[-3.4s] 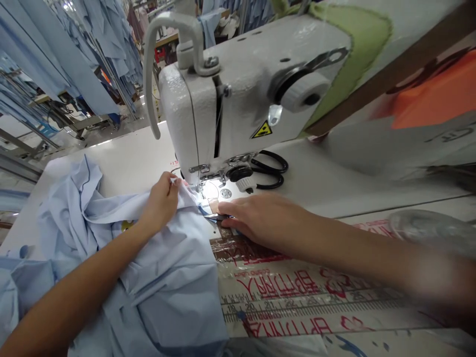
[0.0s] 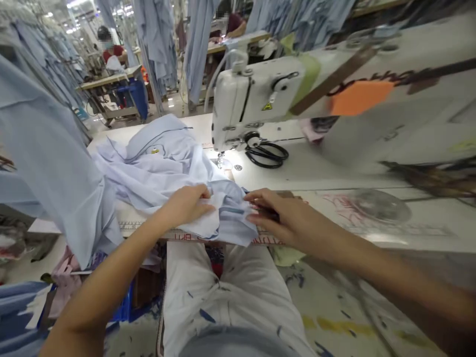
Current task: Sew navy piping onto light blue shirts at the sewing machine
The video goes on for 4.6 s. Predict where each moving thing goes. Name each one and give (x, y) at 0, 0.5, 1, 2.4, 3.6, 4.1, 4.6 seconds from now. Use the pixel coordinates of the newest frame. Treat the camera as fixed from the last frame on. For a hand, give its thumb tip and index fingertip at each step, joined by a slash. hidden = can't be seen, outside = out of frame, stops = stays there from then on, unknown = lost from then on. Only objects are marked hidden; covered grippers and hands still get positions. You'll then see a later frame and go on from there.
light blue shirt with navy piping: (167, 178) (170, 175) (171, 177) (171, 176) hidden hidden (158, 196)
small metal thread snips: (266, 213) (254, 218) hidden hidden hidden hidden hidden
left hand: (207, 205)/(206, 201) (219, 218)/(220, 219) (219, 228)/(225, 221) (207, 233)/(221, 230) unknown
right hand: (245, 212)/(237, 202) (251, 217)/(234, 202) (250, 218)/(230, 213) (249, 220)/(231, 220) unknown

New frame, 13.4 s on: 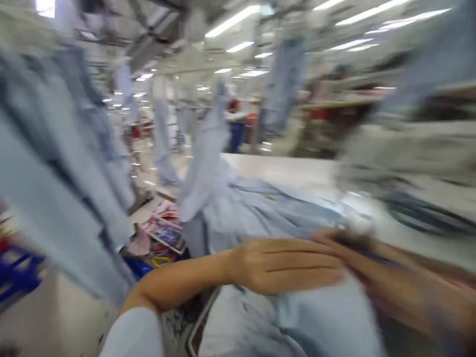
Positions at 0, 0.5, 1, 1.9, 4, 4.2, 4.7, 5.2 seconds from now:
light blue shirt with navy piping: (275, 233) (304, 181) (281, 198) (299, 195) (289, 199) (282, 203) stops
small metal thread snips: hidden (404, 218) (387, 202) (367, 229) (370, 210) (358, 209) (359, 209) (392, 219)
left hand: (313, 279)/(312, 267) (316, 194)/(336, 193) (354, 206)/(356, 207) (347, 193)/(348, 197) (340, 198)/(355, 201) (343, 198)/(344, 200) (341, 197)/(333, 199) (342, 200)/(346, 204)

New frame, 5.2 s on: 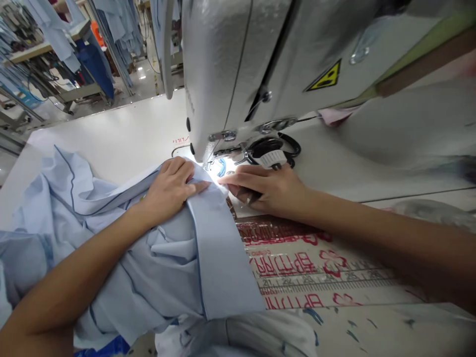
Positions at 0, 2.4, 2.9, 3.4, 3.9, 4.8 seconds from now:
light blue shirt with navy piping: (149, 243) (151, 230) (151, 227) (150, 227) (155, 238) (145, 239)
small metal thread snips: (245, 193) (227, 176) (227, 181) (224, 178) (228, 181) (233, 186)
left hand: (202, 188)/(207, 186) (207, 193)/(213, 191) (204, 192)/(211, 195) (204, 191)/(211, 192) (211, 202)/(226, 191) (199, 202)/(212, 190)
right hand: (238, 187)/(218, 184) (235, 173)/(230, 181) (234, 178)/(231, 182) (234, 174)/(230, 178) unknown

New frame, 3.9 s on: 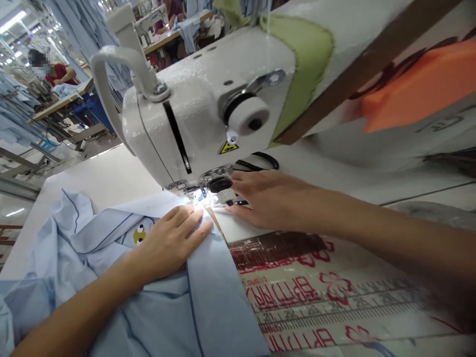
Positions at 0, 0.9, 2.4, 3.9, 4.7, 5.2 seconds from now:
light blue shirt with navy piping: (145, 278) (136, 280) (135, 290) (135, 289) (139, 275) (139, 264)
small metal thread snips: (215, 207) (222, 211) (218, 223) (213, 231) (218, 245) (221, 243)
left hand: (197, 234)/(211, 221) (186, 234)/(197, 221) (192, 265)/(203, 254) (198, 263)/(207, 270) (206, 261)/(214, 256) (192, 237)/(203, 213)

